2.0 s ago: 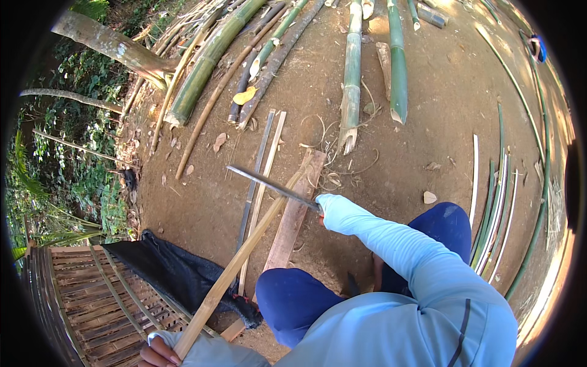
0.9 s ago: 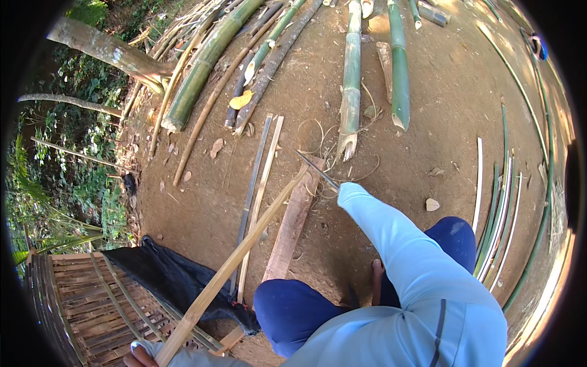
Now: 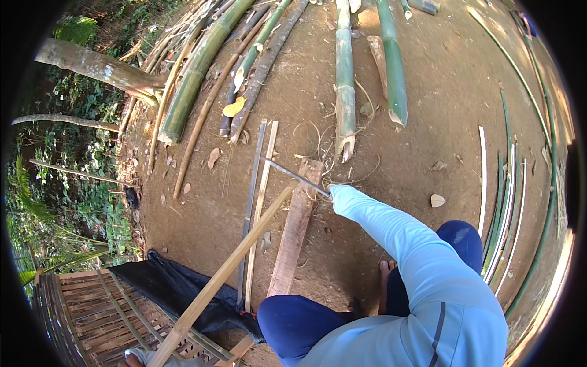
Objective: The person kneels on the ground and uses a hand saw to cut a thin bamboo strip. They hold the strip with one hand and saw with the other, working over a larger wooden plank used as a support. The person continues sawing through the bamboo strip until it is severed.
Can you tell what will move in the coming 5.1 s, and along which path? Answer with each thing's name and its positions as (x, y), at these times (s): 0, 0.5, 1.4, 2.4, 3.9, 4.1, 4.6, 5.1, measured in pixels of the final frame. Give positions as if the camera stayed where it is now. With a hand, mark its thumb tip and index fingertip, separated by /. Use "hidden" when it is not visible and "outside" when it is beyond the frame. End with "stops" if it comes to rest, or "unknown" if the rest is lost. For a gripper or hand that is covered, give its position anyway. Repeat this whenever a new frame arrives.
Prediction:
machete with orange handle: (301, 179) (323, 178) (253, 212) (290, 181) (315, 180) (322, 171) (289, 178) (301, 210)
tan bamboo strip with dark back: (235, 260) (233, 253) (218, 263) (220, 264) (188, 336) (174, 361) outside (241, 325)
left hand: outside (132, 348)/(130, 341) outside outside outside outside/(169, 340) outside/(137, 349) (263, 333)/(252, 330)
right hand: (331, 203)/(332, 197) (340, 205)/(343, 203) (306, 241)/(305, 230) (327, 209)/(328, 203) (340, 200)/(342, 195) (341, 196)/(344, 195) (318, 220)/(317, 206) (335, 237)/(334, 225)

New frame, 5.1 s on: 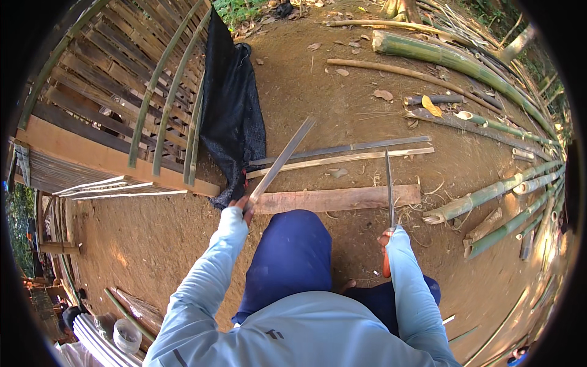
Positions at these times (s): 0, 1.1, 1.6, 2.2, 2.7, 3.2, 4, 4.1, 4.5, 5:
machete with orange handle: (391, 202) (395, 237) (382, 240) (359, 247) (380, 224) (402, 191) (324, 176) (376, 162) (378, 160) (355, 160)
tan bamboo strip with dark back: (261, 188) (224, 234) stops
dark gray bamboo strip: (341, 149) (341, 149) (341, 149) (349, 154) (352, 160) (351, 157) (334, 169) (343, 170) (345, 175) (339, 170)
left hand: (249, 211)/(247, 197) (298, 174)/(292, 164) (288, 168)/(286, 167) (275, 163)/(274, 164) (274, 186)/(276, 177) (290, 197)/(315, 158) (214, 191)/(250, 209) (228, 191)/(261, 211) (233, 204)/(263, 224) (218, 188)/(251, 208)
right hand: (379, 239)/(387, 234) (383, 274)/(393, 266) (376, 281)/(387, 273) (364, 286)/(374, 278) (369, 262)/(376, 262) (378, 230)/(389, 228) (354, 228)/(359, 221) (369, 213)/(373, 209) (371, 202)/(374, 201) (364, 206)/(367, 202)

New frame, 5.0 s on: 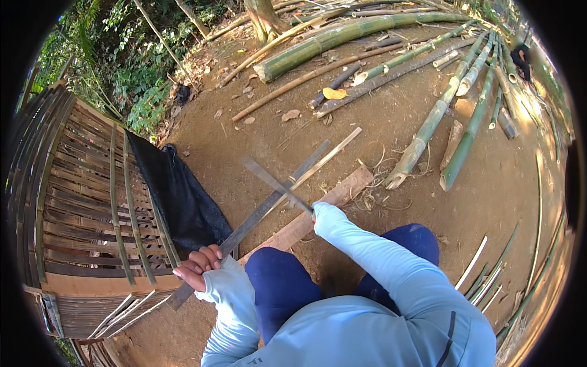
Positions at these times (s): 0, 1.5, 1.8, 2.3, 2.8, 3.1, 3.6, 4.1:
machete with orange handle: (284, 190) (336, 192) (323, 210) (329, 211) (336, 216) (333, 219) (340, 221) (336, 206)
dark gray bamboo strip: (261, 211) (244, 247) (246, 237) (246, 226) (245, 228) (242, 231) (239, 233) (248, 231)
left hand: (172, 271)/(201, 273) (80, 288)/(105, 283) (87, 274)/(109, 278) (79, 252)/(98, 262) (81, 254)/(100, 265) (82, 258)/(101, 264) (85, 260)/(101, 262) (88, 270)/(104, 255)
right hand: (316, 219)/(317, 214) (341, 232)/(350, 225) (343, 238)/(345, 234) (357, 233)/(357, 231) (359, 241)/(359, 239) (355, 248)/(356, 245) (354, 251)/(356, 248) (336, 240)/(341, 236)

